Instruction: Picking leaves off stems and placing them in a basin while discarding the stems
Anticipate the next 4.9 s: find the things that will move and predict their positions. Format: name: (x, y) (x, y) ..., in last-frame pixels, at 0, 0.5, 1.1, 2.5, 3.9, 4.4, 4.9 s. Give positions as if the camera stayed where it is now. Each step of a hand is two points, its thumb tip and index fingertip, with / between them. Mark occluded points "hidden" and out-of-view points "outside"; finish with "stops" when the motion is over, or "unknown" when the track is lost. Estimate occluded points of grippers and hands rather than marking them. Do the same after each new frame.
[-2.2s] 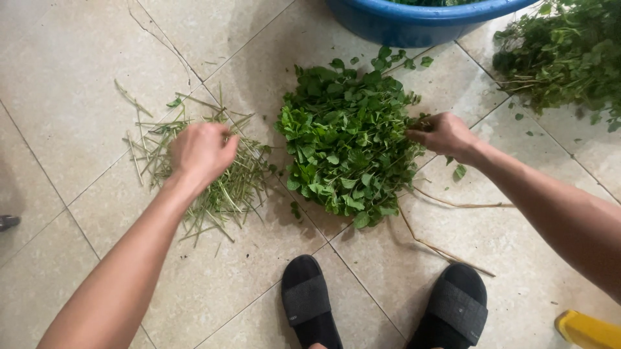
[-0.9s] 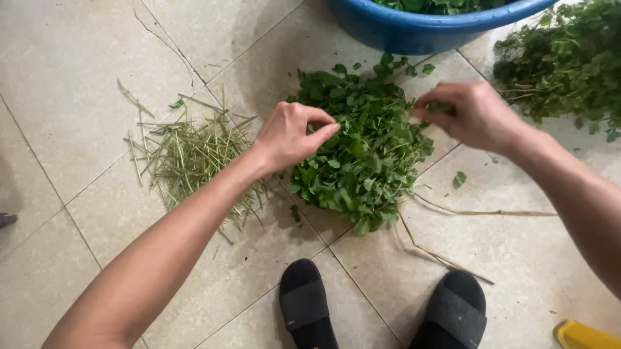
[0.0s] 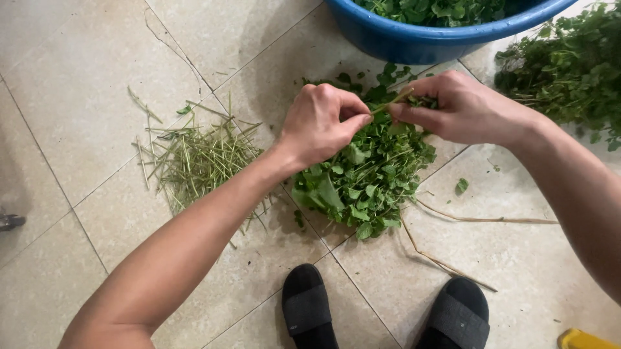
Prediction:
handful of plucked leaves: (423, 101) (400, 113) (398, 108) (408, 99) (406, 102) (398, 104) (424, 92)
long thick herb stem: (376, 111) (356, 103) (359, 89) (330, 70) (350, 75) (348, 71) (338, 74)
left hand: (368, 119)/(369, 116) (360, 93)/(361, 86) (366, 93)/(363, 80) (340, 64)/(330, 63) (365, 85)/(352, 74) (366, 81)/(357, 76) (352, 81)/(341, 75)
right hand: (391, 115)/(392, 126) (377, 123)/(371, 128) (377, 116)/(370, 122) (389, 108)/(374, 108) (375, 111)/(359, 104) (373, 110)/(365, 112) (403, 64)/(399, 85)

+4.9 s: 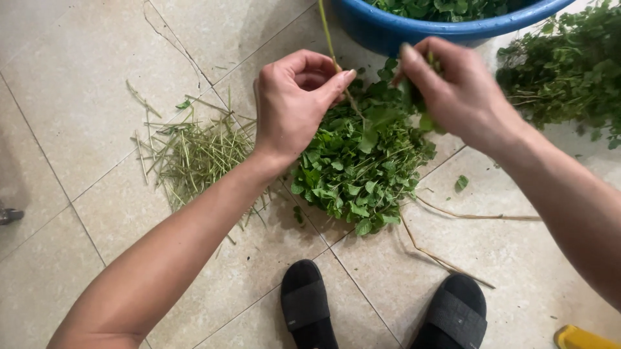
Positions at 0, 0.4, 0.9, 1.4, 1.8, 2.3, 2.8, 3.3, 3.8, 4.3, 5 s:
handful of plucked leaves: (425, 87) (394, 103) (416, 126) (440, 117) (446, 123) (427, 117) (420, 108) (427, 118) (397, 120) (408, 100) (397, 107)
long thick herb stem: (338, 68) (331, 65) (236, 72) hidden hidden hidden hidden hidden hidden hidden hidden
long slender herb stem: hidden hidden hidden hidden hidden (378, 111) (366, 114) (341, 97) (354, 90) (346, 70) (345, 66)
left hand: (352, 76)/(341, 70) (363, 74)/(348, 78) (268, 68)/(263, 70) (350, 168)/(355, 166) (364, 173)/(365, 174) (367, 132)/(369, 120) (361, 121)/(359, 118) (347, 99)/(339, 99) (361, 84)/(355, 79) (353, 74)/(354, 73) (353, 71)/(355, 69)
right hand: (404, 58)/(399, 80) (363, 99)/(363, 103) (402, 96)/(387, 110) (433, 87)/(427, 92) (430, 90)/(426, 101) (399, 97)/(397, 101) (391, 123)/(390, 125) (395, 113)/(372, 110) (368, 125)/(359, 126) (379, 101)/(359, 98) (376, 107)/(370, 116)

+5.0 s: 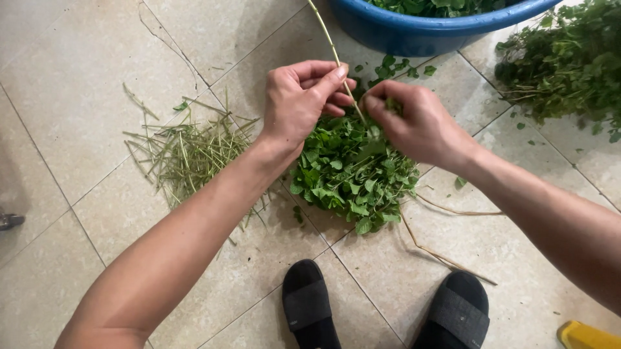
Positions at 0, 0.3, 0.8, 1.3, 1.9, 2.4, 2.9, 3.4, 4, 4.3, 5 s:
handful of plucked leaves: (393, 107) (417, 93) (417, 138) (434, 126) (455, 119) (435, 104) (418, 90) (434, 82) (431, 112) (397, 109) (392, 116)
long slender herb stem: (340, 66) (321, 58) (299, 52) hidden hidden hidden hidden hidden hidden hidden hidden
thin herb stem: hidden hidden hidden hidden (400, 177) (378, 111) (372, 103) (388, 93) (340, 98) (346, 91) (356, 85)
left hand: (347, 71)/(350, 69) (327, 63)/(329, 58) (309, 62)/(316, 60) (339, 164)/(341, 162) (402, 181)/(403, 177) (366, 125)/(368, 117) (353, 118)/(358, 113) (363, 156)/(349, 152) (339, 104)/(340, 98) (355, 83)/(349, 79) (366, 86)/(361, 78)
right hand: (371, 106)/(366, 116) (385, 92)/(373, 93) (389, 101)/(380, 114) (416, 88)/(408, 101) (439, 78)/(432, 94) (389, 75)/(390, 83) (380, 94)/(387, 100) (401, 75)/(403, 86) (401, 96)/(404, 114) (361, 116)/(357, 118) (366, 116)/(365, 116)

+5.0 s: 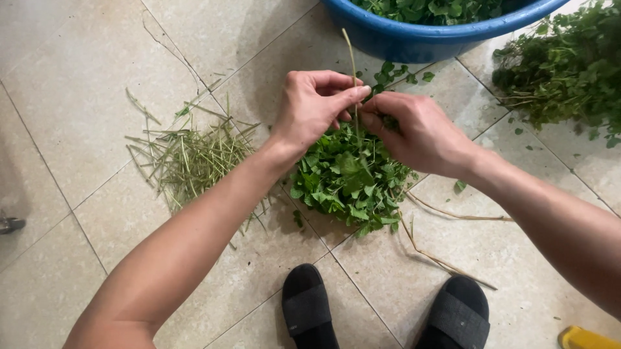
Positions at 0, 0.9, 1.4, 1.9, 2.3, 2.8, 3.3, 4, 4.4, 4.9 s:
handful of plucked leaves: (390, 122) (402, 124) (435, 133) (437, 134) (440, 137) (440, 137) (419, 107) (413, 102) (419, 100) (400, 116)
thin herb stem: (355, 91) (341, 63) hidden hidden hidden hidden hidden hidden hidden hidden
short herb sprig: hidden hidden hidden hidden hidden (377, 147) (378, 102) (388, 97) (377, 98) (376, 95)
left hand: (365, 92)/(360, 84) (350, 67)/(351, 64) (178, 118)/(166, 121) (373, 168)/(367, 170) (373, 159)/(371, 162) (378, 150)/(375, 145) (380, 117)/(376, 108) (386, 101)/(373, 109) (370, 100)/(373, 115) (373, 91)/(369, 112)
right hand: (364, 122)/(364, 122) (379, 101)/(368, 108) (416, 94)/(408, 102) (409, 97)/(404, 107) (409, 100)/(406, 110) (408, 102)/(404, 113) (377, 105)/(382, 103) (380, 110)/(380, 110) (383, 96)/(384, 76) (381, 110)/(383, 114)

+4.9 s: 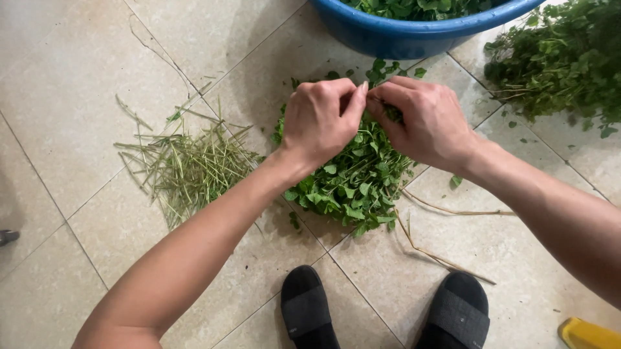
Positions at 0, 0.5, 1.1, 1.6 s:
handful of plucked leaves: (392, 113) (389, 95) (371, 118) (376, 113)
small pale-stemmed sprig: hidden hidden (340, 117) (346, 99)
left hand: (364, 90)/(361, 111) (269, 130)/(256, 141) (297, 149)/(295, 143) (351, 107)/(346, 105)
right hand: (373, 108)/(375, 111) (366, 102)/(376, 114) (351, 131)/(355, 129) (352, 120)/(347, 123)

